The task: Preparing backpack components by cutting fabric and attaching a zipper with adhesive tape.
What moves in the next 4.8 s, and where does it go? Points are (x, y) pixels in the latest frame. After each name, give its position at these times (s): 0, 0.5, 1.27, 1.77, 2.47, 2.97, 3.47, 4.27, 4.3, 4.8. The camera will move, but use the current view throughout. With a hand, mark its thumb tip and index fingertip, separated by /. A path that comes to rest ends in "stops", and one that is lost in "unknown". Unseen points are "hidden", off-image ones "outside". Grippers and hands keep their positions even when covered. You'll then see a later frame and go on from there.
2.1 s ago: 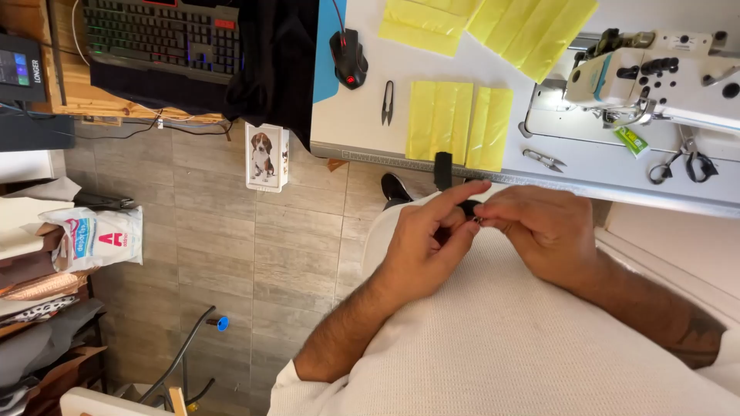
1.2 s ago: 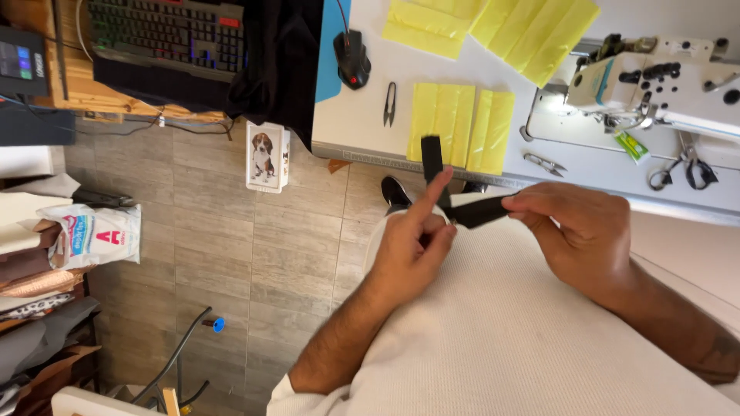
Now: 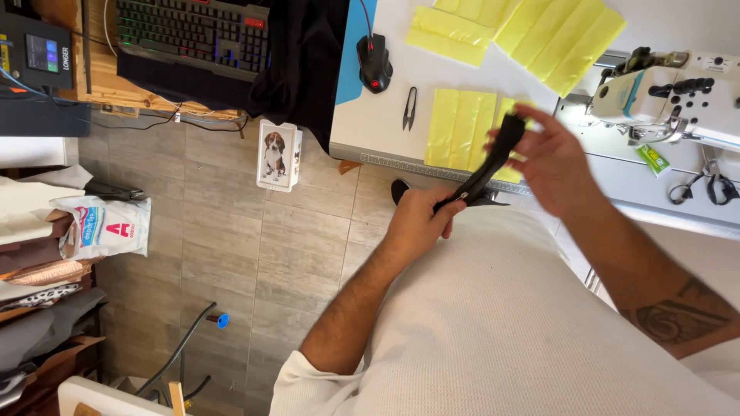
black zipper: (479, 179) (433, 161) (419, 131) stops
left hand: (463, 201)/(461, 213) (400, 180)/(400, 182) (382, 241)/(384, 235) (396, 322)/(393, 313) (363, 380)/(351, 372) (312, 402)/(313, 398) outside outside outside outside
right hand: (510, 152)/(517, 107) (477, 134)/(490, 113) (520, 200)/(521, 205) unknown

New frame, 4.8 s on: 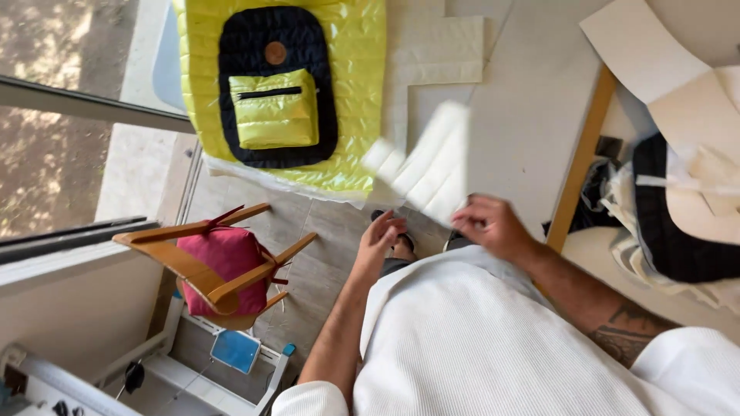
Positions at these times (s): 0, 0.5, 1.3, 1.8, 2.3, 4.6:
white quilted fabric scrap: (430, 168) (409, 177) (378, 110) stops
left hand: (395, 227)/(392, 212) (399, 197)/(388, 184) (409, 228)/(406, 221) (332, 313)/(334, 309) (264, 357)/(266, 352) unknown
right hand: (453, 224)/(452, 220) (479, 260)/(477, 254) (530, 236)/(526, 224) unknown

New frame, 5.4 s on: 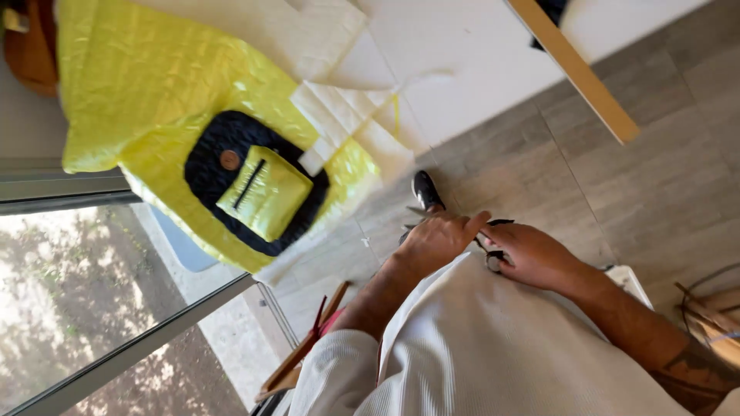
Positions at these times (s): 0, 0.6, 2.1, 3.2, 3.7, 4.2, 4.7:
large black-handled scissors: (472, 235) (443, 89) (382, 50) (348, 19) (344, 7) (480, 54) (490, 54)
left hand: (466, 227)/(487, 216) (355, 66)/(353, 70) (342, 29)/(346, 42) (357, 36)/(358, 47) (349, 31)/(351, 42) outside (351, 29)/(349, 29)
right hand: (495, 264)/(480, 238) (442, 120)/(453, 111) (389, 67)/(394, 67) (356, 34)/(364, 34) (355, 24)/(360, 25) (478, 77)/(483, 73) (486, 80)/(490, 73)

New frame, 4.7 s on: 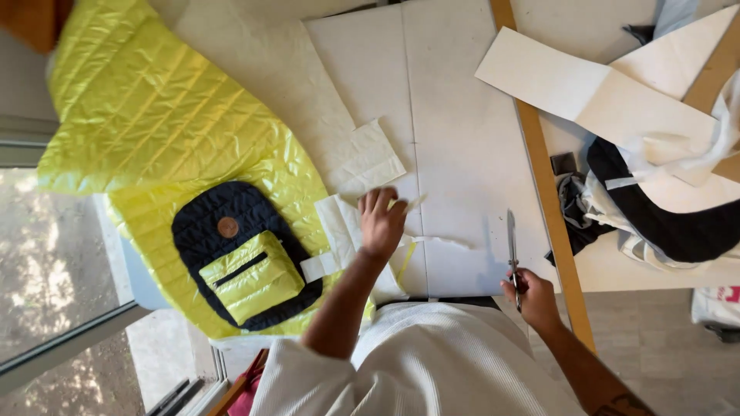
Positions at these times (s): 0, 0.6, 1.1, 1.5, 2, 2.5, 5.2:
large black-handled scissors: (513, 262) (426, 255) (343, 415) outside outside outside outside
small yellow fabric strip with white backing: (409, 205) (355, 401) outside outside outside outside hidden
left hand: (403, 204)/(402, 206) (366, 391)/(362, 384) outside outside outside outside outside
right hand: (501, 284)/(507, 278) (434, 279)/(436, 268) (378, 388)/(366, 366) outside outside outside unknown

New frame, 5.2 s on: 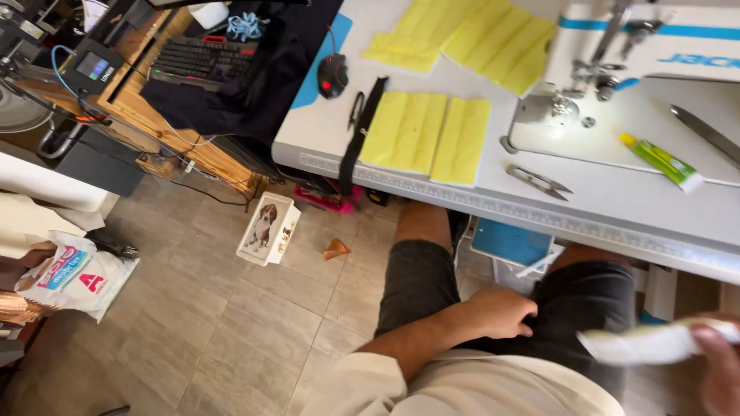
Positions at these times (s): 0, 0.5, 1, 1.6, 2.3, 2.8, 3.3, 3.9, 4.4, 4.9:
black zipper: (361, 134) (361, 134) (361, 134) (361, 134) (358, 127) (365, 119) (359, 92) (378, 70) (380, 125) (378, 126)
small yellow fabric strip with white backing: hidden hidden (631, 294) (595, 237) (608, 250) (609, 256) (610, 261) (507, 254) (498, 202) (489, 157)
narrow yellow quilted panel: (461, 141) (461, 141) (461, 141) (461, 141) (461, 141) (461, 141) (461, 141) (461, 141) (451, 132) (452, 112)
left hand: (529, 336)/(527, 322) (507, 315)/(525, 290) (528, 267)/(540, 255) (507, 307)/(516, 298) (357, 152)/(346, 135) (355, 142)/(354, 122) (359, 90)/(349, 71) (385, 99)/(395, 103) (396, 155)/(402, 153) (398, 162)/(397, 163)

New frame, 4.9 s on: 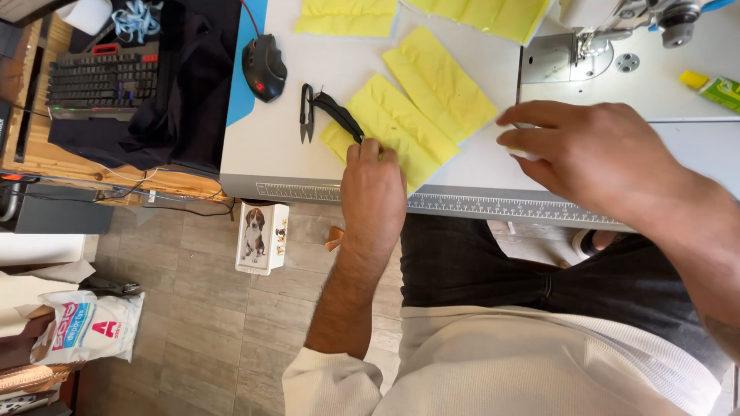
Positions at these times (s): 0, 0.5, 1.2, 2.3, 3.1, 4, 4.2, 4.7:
black zipper: (350, 127) (411, 187) (455, 211) (411, 107) (423, 101) stops
small yellow fabric strip with white backing: (517, 148) (560, 234) (581, 280) (587, 217) (529, 219) (528, 204) stops
silver thread snips: (574, 163) (574, 163) (574, 163) (574, 163) (564, 168) (642, 236) (595, 249) (577, 226)
left hand: (388, 167)/(388, 168) (465, 228)/(460, 204) (473, 259)/(492, 248) (389, 133)/(406, 97) (517, 231)/(509, 231) (527, 202)/(523, 205) (526, 204)/(525, 201) (529, 208)/(523, 210)
right hand: (522, 150)/(510, 144) (532, 226)/(525, 192) (576, 289)/(557, 285) (635, 218)/(639, 215) (603, 178)/(602, 164) (644, 247)/(663, 231) (624, 251)/(640, 231) (599, 220)/(566, 232)

